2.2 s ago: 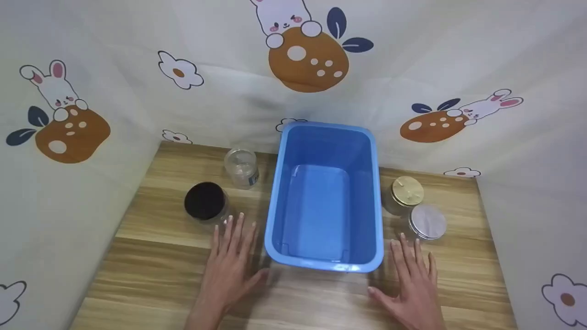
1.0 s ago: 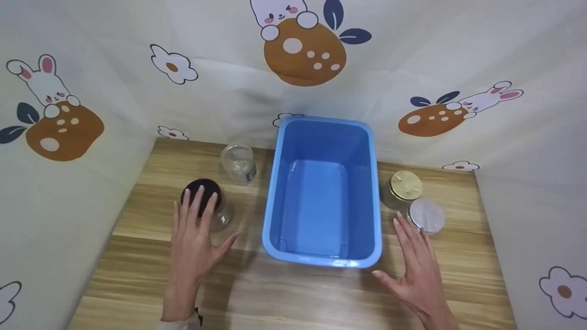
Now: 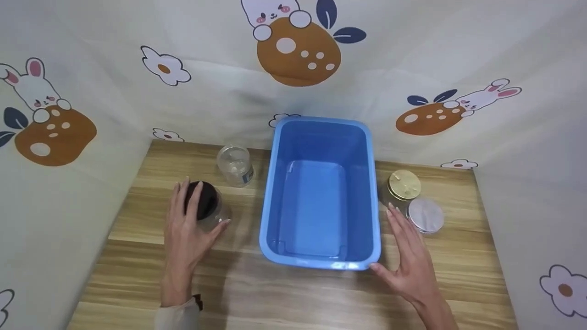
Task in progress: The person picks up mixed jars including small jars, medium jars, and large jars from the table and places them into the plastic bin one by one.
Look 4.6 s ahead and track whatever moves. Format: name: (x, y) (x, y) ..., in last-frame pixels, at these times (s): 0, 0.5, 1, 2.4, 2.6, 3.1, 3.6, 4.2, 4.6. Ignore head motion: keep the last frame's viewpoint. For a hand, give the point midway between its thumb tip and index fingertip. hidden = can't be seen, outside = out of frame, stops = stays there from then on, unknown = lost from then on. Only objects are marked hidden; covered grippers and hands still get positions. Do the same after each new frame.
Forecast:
left hand: (212, 206) (206, 205) (205, 205) (194, 205) (194, 205) (194, 205) (198, 202) (197, 200) (202, 193)
right hand: (375, 241) (376, 233) (374, 226) (363, 223) stops

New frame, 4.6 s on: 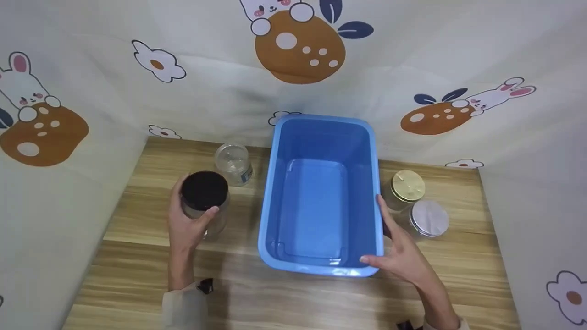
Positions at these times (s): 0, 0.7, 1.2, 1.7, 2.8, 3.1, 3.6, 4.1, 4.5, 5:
clear jar with black lid: (205, 200) (211, 195) (217, 188) (223, 178) (242, 163) (247, 160) (260, 150) (272, 144) (278, 139) (285, 137)
left hand: (199, 194) (206, 192) (215, 184) (223, 173) (244, 156) (251, 152) (267, 140) (281, 134) (292, 129) (302, 127)

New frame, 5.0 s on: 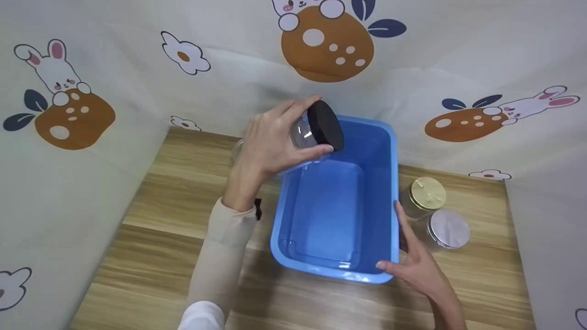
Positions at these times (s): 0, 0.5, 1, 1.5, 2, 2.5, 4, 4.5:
clear jar with black lid: (305, 135) (321, 130) (337, 132) (353, 134) (368, 138) (370, 144) (360, 154) (355, 156)
left hand: (323, 126) (343, 120) (362, 128) (379, 131) (395, 136) (400, 143) (388, 161) (384, 162)

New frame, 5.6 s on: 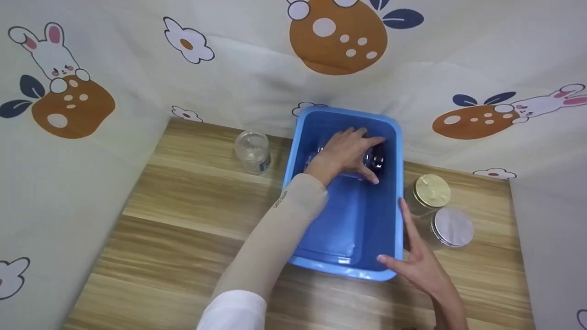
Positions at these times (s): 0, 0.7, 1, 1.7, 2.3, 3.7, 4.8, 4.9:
clear jar with black lid: (352, 157) (349, 159) (349, 159) (344, 161) (341, 171) (343, 161) stops
left hand: (379, 162) (376, 162) (376, 163) (372, 166) (370, 167) (374, 162) (396, 155) (399, 156)

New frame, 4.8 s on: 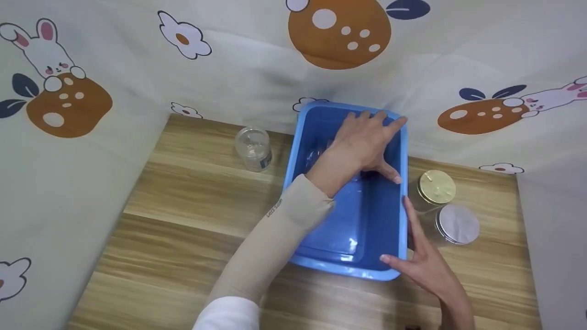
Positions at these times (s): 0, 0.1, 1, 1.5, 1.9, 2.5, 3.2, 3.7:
left hand: (400, 152) (403, 153) (396, 147) (381, 142) (374, 137) (353, 125) (335, 127) (327, 128)

